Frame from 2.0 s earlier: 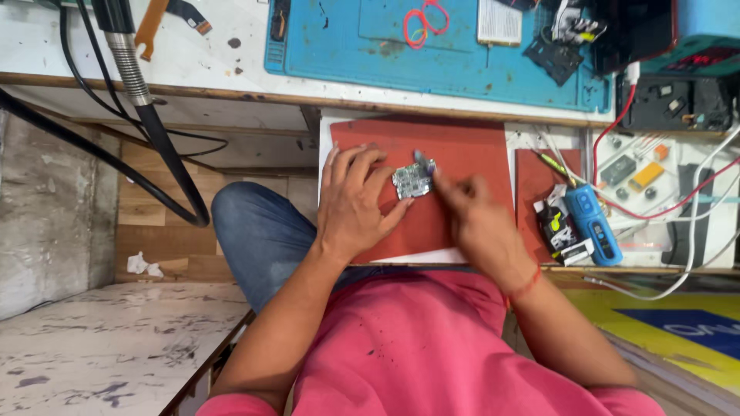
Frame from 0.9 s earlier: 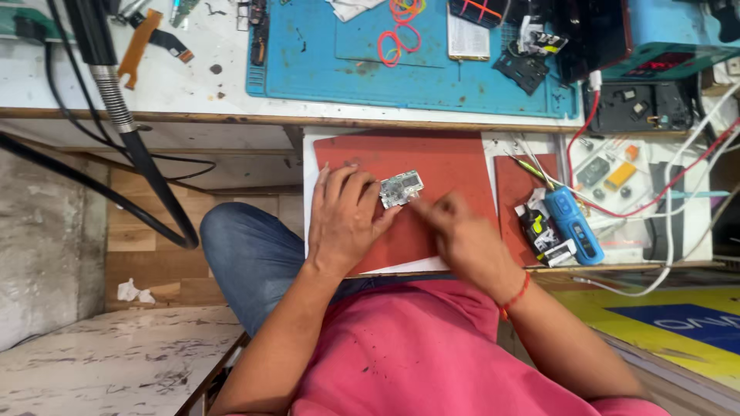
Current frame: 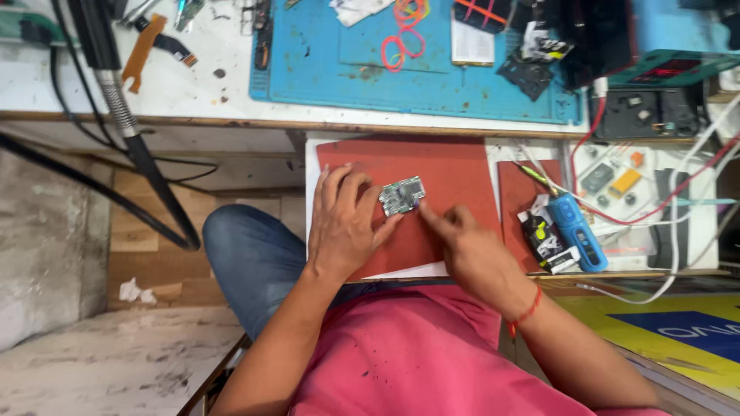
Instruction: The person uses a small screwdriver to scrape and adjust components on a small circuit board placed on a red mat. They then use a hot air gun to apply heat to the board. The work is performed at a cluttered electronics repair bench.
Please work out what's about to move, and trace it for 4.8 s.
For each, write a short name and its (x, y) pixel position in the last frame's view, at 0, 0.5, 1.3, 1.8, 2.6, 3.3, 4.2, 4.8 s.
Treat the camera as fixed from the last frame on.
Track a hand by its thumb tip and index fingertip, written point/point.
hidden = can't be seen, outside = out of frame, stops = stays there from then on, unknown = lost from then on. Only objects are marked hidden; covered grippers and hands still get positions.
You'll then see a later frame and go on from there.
small purple-handled brush: (416, 203) (406, 213) (410, 205) (412, 204) (422, 191) (422, 182) (398, 205) (406, 215)
right hand: (451, 236)/(421, 201) (441, 240)/(411, 209) (438, 236)/(414, 205) (443, 236)/(416, 203) (451, 232)/(428, 196) (452, 221)/(429, 190) (436, 241)/(405, 200) (436, 245)/(404, 203)

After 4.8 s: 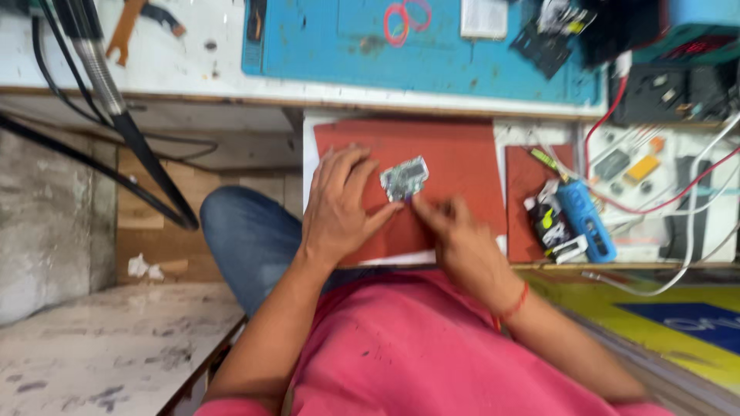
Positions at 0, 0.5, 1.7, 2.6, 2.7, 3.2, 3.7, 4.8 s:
small purple-handled brush: (408, 198) (415, 190) (423, 193) (420, 177) (423, 181) (419, 166) (428, 185) (414, 168)
left hand: (398, 207)/(375, 158) (397, 203)/(379, 168) (395, 199)/(378, 166) (394, 202)/(375, 170) (394, 199)/(376, 167) (393, 205)/(375, 175) stops
right hand: (439, 228)/(406, 184) (454, 223)/(423, 189) (454, 220)/(428, 182) (455, 217)/(430, 184) (455, 212)/(430, 176) (446, 208)/(425, 175) (457, 213)/(433, 177) (451, 215)/(423, 181)

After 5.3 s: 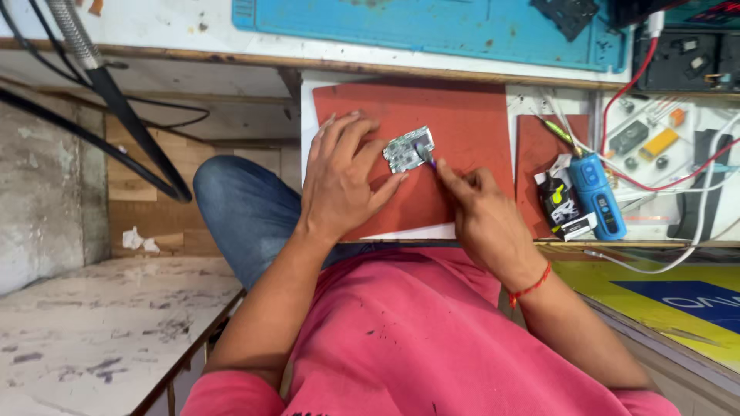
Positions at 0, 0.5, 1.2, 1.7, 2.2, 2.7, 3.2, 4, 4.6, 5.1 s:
small purple-handled brush: (431, 162) (432, 160) (431, 150) (414, 158) (408, 164) (412, 166) (408, 170) (419, 157) (423, 151) (416, 150)
right hand: (463, 191)/(437, 154) (465, 194)/(439, 156) (462, 190)/(437, 153) (447, 187)/(417, 152) (442, 196)/(412, 162) (447, 194)/(414, 159) (441, 201)/(413, 166) (453, 192)/(423, 156) (454, 189)/(428, 154) (453, 189)/(422, 154)

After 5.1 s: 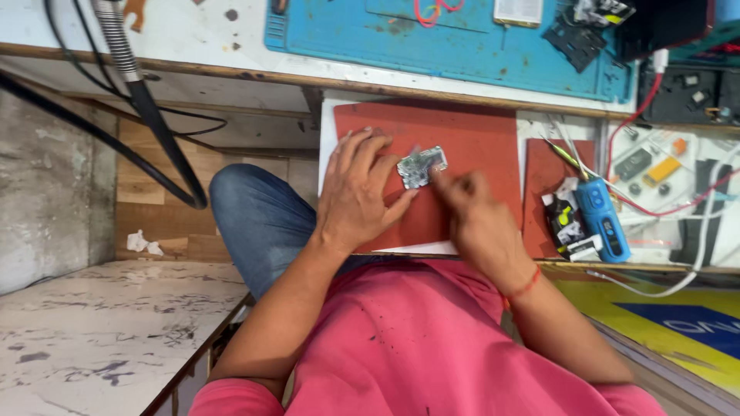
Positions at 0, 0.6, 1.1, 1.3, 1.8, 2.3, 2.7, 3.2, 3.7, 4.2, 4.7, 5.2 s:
small purple-handled brush: (429, 166) (426, 182) (428, 178) (421, 184) (428, 180) (424, 182) (439, 166) (440, 173) (447, 155) (441, 165) (440, 167) (435, 171)
right hand: (464, 205)/(435, 170) (464, 216)/(431, 180) (462, 212)/(433, 178) (459, 216)/(425, 179) (462, 212)/(433, 180) (458, 212)/(428, 175) (469, 207)/(446, 172) (468, 206)/(446, 168) (477, 200)/(455, 159) (471, 201)/(445, 168) (470, 203)/(446, 167) (467, 202)/(440, 171)

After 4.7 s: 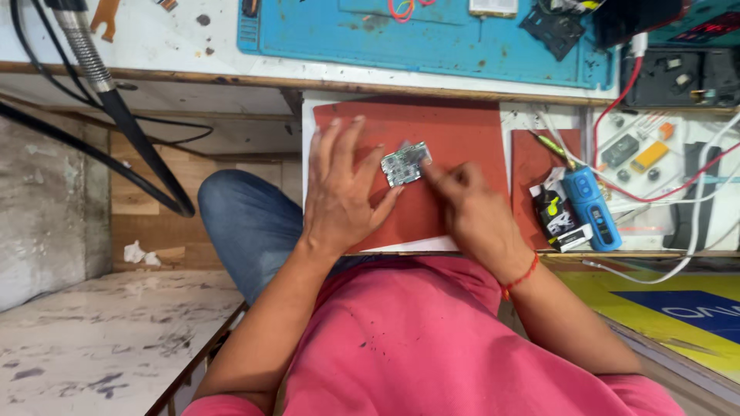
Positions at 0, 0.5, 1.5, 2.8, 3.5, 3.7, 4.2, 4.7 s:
small purple-handled brush: (420, 162) (415, 167) (409, 179) (422, 174) (432, 149) (425, 155) (429, 157) (422, 163)
right hand: (453, 196)/(426, 161) (449, 196)/(419, 167) (443, 216)/(413, 176) (457, 208)/(428, 170) (458, 194)/(439, 158) (457, 197)/(432, 162) (459, 204)/(432, 163) (452, 203)/(428, 170)

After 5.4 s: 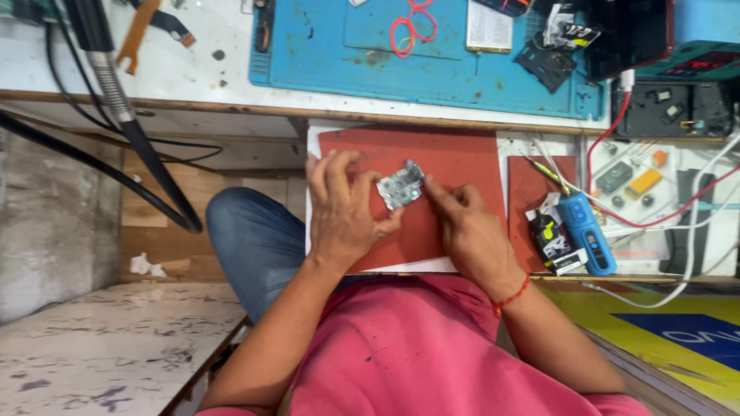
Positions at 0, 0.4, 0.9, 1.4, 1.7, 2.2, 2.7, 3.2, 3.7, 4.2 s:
small purple-handled brush: (421, 177) (401, 203) (403, 210) (406, 198) (418, 176) (418, 171) (423, 172) (421, 179) stops
right hand: (443, 214)/(426, 184) (440, 232)/(409, 199) (438, 242)/(403, 203) (442, 230)/(413, 197) (453, 216)/(427, 183) (451, 216)/(427, 181) (454, 212)/(430, 180) (451, 217)/(427, 186) stops

